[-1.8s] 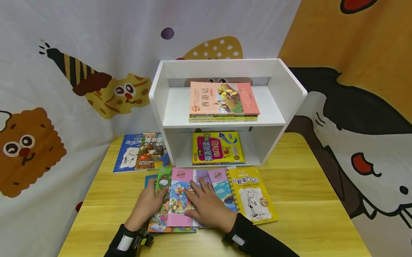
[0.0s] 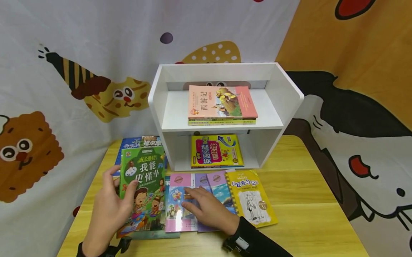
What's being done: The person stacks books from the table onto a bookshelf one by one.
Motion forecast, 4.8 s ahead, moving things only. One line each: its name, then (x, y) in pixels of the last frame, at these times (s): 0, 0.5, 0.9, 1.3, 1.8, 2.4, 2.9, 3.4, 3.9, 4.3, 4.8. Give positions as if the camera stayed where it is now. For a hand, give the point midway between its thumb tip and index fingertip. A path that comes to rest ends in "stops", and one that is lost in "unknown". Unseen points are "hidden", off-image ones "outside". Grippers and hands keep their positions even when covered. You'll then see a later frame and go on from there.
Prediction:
green children's picture book: (143, 189) (157, 183) (167, 178) (194, 187) (198, 177) (210, 170) (215, 168) (218, 170) (217, 165) (217, 160) (216, 156)
left hand: (130, 174) (137, 178) (145, 173) (168, 180) (170, 175) (186, 180) (193, 177) (198, 177) stops
right hand: (185, 198) (184, 197) (202, 187) (223, 178) (235, 178) (242, 179) (243, 177) (242, 176) (238, 174) (236, 170) (238, 167)

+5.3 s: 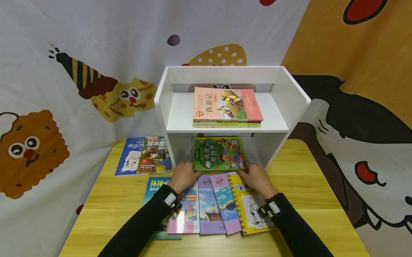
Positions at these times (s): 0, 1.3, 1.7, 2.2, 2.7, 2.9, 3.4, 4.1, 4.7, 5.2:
cartoon detective book: (153, 154) (153, 154) (153, 154) (153, 154) (153, 154) (153, 154) (155, 154) (140, 141) (123, 149) (183, 166)
left hand: (200, 175) (197, 173) (199, 176) (178, 183) (145, 157) (145, 156) (146, 152) (128, 144) (114, 155) (169, 168)
right hand: (243, 170) (245, 165) (244, 173) (245, 186) (244, 188) (243, 188) (241, 190) (241, 190) (241, 188) (224, 183)

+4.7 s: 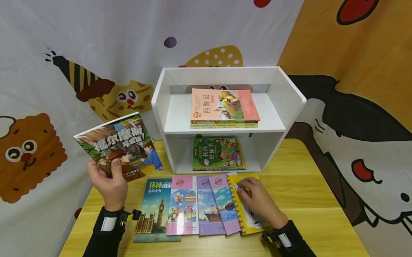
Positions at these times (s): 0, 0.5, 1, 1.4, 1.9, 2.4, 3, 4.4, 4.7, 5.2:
cartoon detective book: (121, 150) (181, 166) (202, 169) (206, 169) (209, 174) (209, 159) (213, 155) (224, 125) (224, 120) (224, 115)
left hand: (112, 157) (167, 169) (190, 174) (180, 165) (188, 170) (185, 159) (187, 163) (198, 132) (198, 129) (199, 126)
right hand: (240, 188) (223, 183) (224, 190) (235, 182) (240, 170) (238, 178) (250, 163) (254, 135) (254, 130) (254, 124)

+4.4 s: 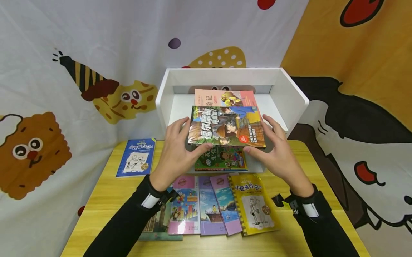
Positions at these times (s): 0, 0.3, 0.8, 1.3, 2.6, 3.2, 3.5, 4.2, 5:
cartoon detective book: (227, 126) (226, 121) (227, 115) (226, 109) (226, 104) stops
left hand: (201, 132) (201, 129) (202, 126) (200, 120) (198, 118) (187, 146) (185, 168) (181, 185) (183, 191)
right hand: (256, 135) (256, 130) (256, 125) (257, 119) (257, 114) (258, 150) (250, 168) (240, 191) (208, 206)

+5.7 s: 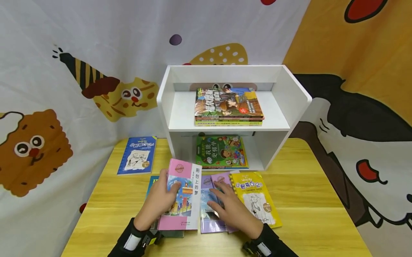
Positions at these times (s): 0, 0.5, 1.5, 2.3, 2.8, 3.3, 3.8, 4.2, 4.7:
pink book with white title strip: (180, 194) (200, 184) (215, 179) (219, 168) (220, 165) (221, 162) (219, 161) (219, 157) (220, 154)
left hand: (179, 178) (190, 175) (194, 168) (199, 173) (201, 170) (206, 169) (205, 173) (203, 174) (202, 173)
right hand: (211, 198) (219, 185) (244, 165) (248, 172) (244, 172) (240, 168) (238, 170) (240, 167) (242, 166)

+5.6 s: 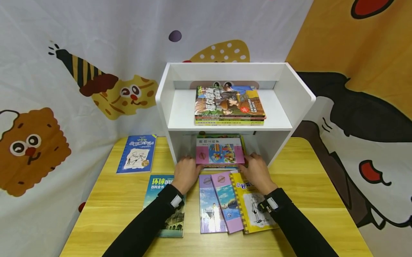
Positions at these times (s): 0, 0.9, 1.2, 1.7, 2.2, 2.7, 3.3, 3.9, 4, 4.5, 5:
blue Wimpy Kid book: (136, 153) (136, 153) (136, 153) (136, 153) (139, 154) (141, 152) (143, 146) (128, 153) (134, 156) (189, 173) (194, 175)
left hand: (201, 167) (193, 175) (188, 182) (153, 165) (131, 157) (132, 155) (129, 147) (117, 160) (123, 163) (174, 176) (176, 171)
right hand: (243, 162) (259, 173) (258, 179) (249, 189) (248, 188) (248, 189) (248, 190) (241, 190) (238, 191) (211, 195) (218, 188)

